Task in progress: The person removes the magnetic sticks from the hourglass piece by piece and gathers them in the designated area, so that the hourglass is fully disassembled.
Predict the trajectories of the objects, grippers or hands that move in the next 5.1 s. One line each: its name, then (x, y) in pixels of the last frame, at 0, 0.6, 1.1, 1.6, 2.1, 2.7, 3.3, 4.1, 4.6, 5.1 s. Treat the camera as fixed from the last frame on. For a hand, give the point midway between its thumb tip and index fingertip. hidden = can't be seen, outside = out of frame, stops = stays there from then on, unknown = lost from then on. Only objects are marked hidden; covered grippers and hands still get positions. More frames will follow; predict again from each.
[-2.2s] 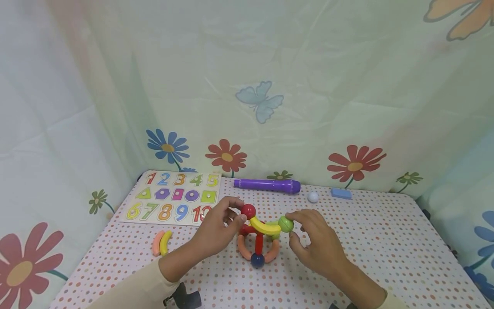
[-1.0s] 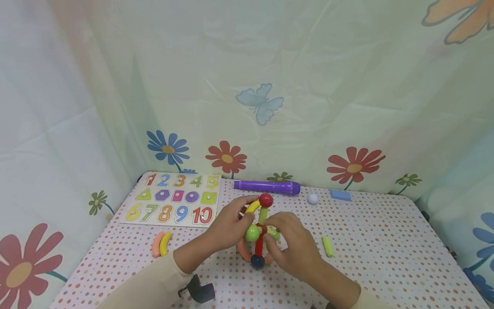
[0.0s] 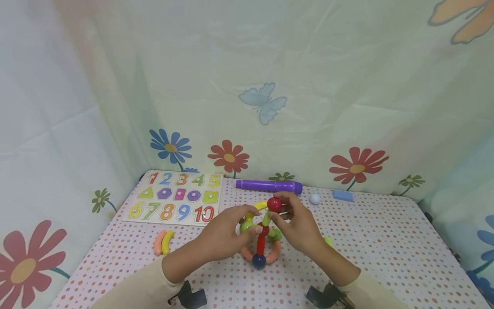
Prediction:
red magnetic ball: (274, 204) (276, 206) (279, 207) (283, 204) (308, 196) (327, 193) (329, 197) (324, 201) stops
left hand: (271, 222) (267, 218) (267, 219) (268, 219) (267, 211) stops
right hand: (283, 207) (283, 207) (285, 209) (290, 207) (315, 195) (337, 193) (341, 198) (337, 201) (332, 195) (299, 208)

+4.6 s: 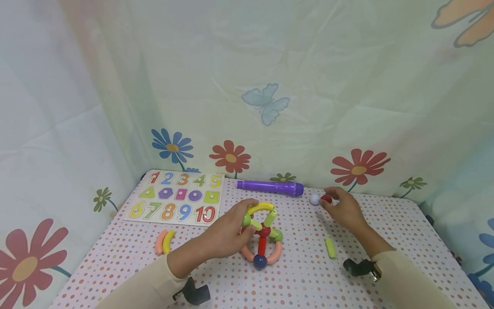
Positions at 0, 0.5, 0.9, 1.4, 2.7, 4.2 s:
yellow curved magnetic stick: (261, 206) (261, 206) (260, 206) (259, 206) (256, 209) (237, 217)
green magnetic ball: (247, 221) (246, 220) (247, 220) (247, 217) (253, 233) (256, 233)
left hand: (268, 214) (266, 215) (266, 215) (266, 208) (263, 225) (249, 233)
right hand: (334, 196) (300, 209) (289, 221) (265, 230) (266, 234) (268, 235)

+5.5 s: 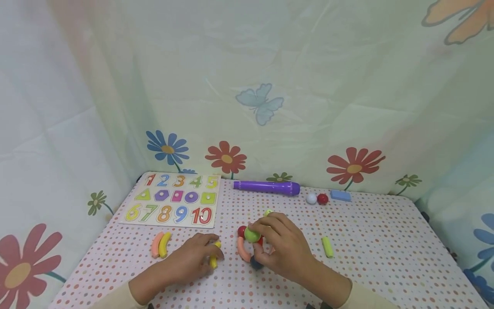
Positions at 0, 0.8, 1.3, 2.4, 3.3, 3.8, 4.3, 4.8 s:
yellow curved magnetic stick: (215, 254) (206, 250) (184, 247) (169, 246) stops
left hand: (229, 266) (223, 251) (201, 248) (187, 248) (252, 236) (268, 234) stops

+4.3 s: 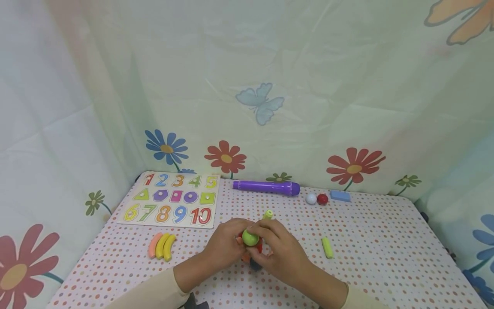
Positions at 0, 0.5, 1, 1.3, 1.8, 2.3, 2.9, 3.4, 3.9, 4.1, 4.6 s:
green magnetic ball: (250, 237) (253, 235) (266, 229) (284, 222) (309, 210) (328, 201) (335, 201) stops
right hand: (260, 239) (263, 234) (277, 231) (294, 223) (319, 213) (339, 202) (346, 201) (346, 201) (341, 196) (326, 199) (290, 215)

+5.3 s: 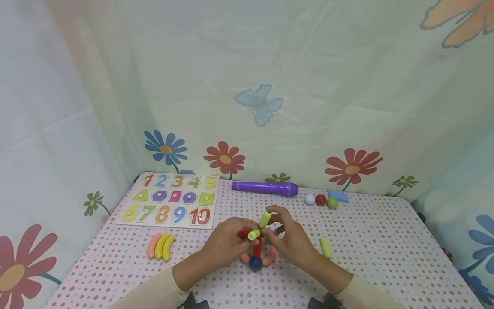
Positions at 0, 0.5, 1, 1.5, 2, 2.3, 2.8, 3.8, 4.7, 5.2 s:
lime green straight magnetic stick: (265, 220) (265, 220) (276, 215) (299, 223) (311, 240) (316, 244) (320, 247) hidden (319, 247) (319, 247)
lime green straight magnetic stick: (254, 234) (254, 234) (254, 234) (254, 234) (254, 234) (254, 234) (254, 234) (254, 234) (253, 232) (263, 220)
right hand: (276, 221) (275, 220) (287, 216) (308, 225) (320, 242) (324, 247) (328, 250) (291, 235) (265, 232) (274, 220)

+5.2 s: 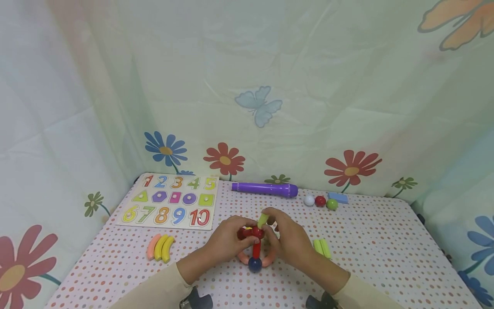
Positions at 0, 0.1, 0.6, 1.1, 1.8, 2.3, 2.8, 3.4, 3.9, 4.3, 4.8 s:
lime green straight magnetic stick: (262, 221) (263, 220) (263, 220) (279, 222) (318, 231) (332, 246) stops
left hand: (269, 233) (269, 233) (269, 233) (269, 233) (269, 233) (269, 233) (269, 233) (263, 240) (267, 251) (267, 249) (272, 251)
right hand: (274, 221) (274, 221) (273, 220) (287, 224) (325, 233) (340, 248) (340, 254) (329, 241) (289, 235) (269, 234) (266, 234)

